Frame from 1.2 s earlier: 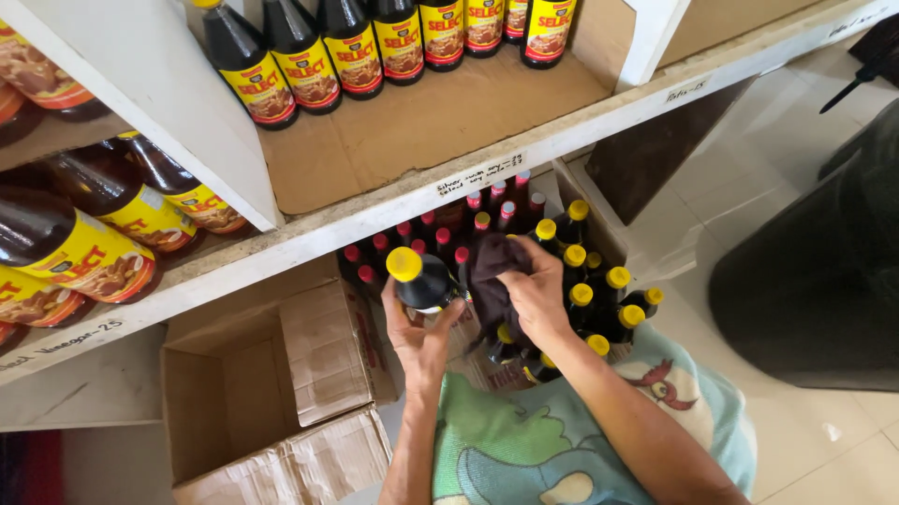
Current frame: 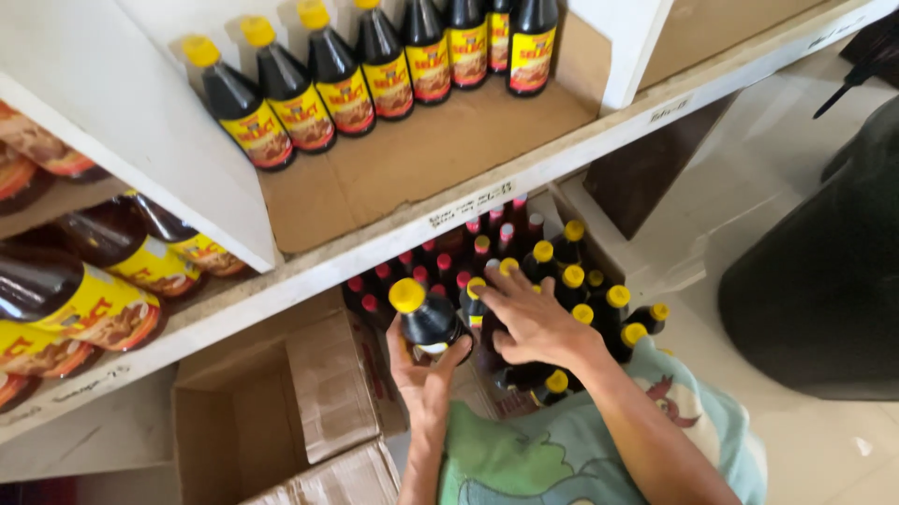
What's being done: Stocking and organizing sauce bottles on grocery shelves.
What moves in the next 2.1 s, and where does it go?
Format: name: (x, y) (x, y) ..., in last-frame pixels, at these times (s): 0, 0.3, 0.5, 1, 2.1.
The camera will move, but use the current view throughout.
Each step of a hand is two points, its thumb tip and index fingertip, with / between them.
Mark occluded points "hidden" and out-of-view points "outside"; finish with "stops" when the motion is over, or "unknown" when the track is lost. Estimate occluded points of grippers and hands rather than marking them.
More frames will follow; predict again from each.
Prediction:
dark sauce bottle with yellow cap: (427, 321) (427, 296) (439, 273) (435, 189) (479, 94)
left hand: (470, 341)/(416, 304) (470, 320)/(414, 286) (472, 319)/(418, 271) (484, 218)/(439, 188) (496, 125)/(455, 100)
right hand: (503, 342)/(481, 290) (458, 356)/(448, 273) (466, 327)/(472, 247) (479, 265)/(486, 172) (494, 140)/(500, 81)

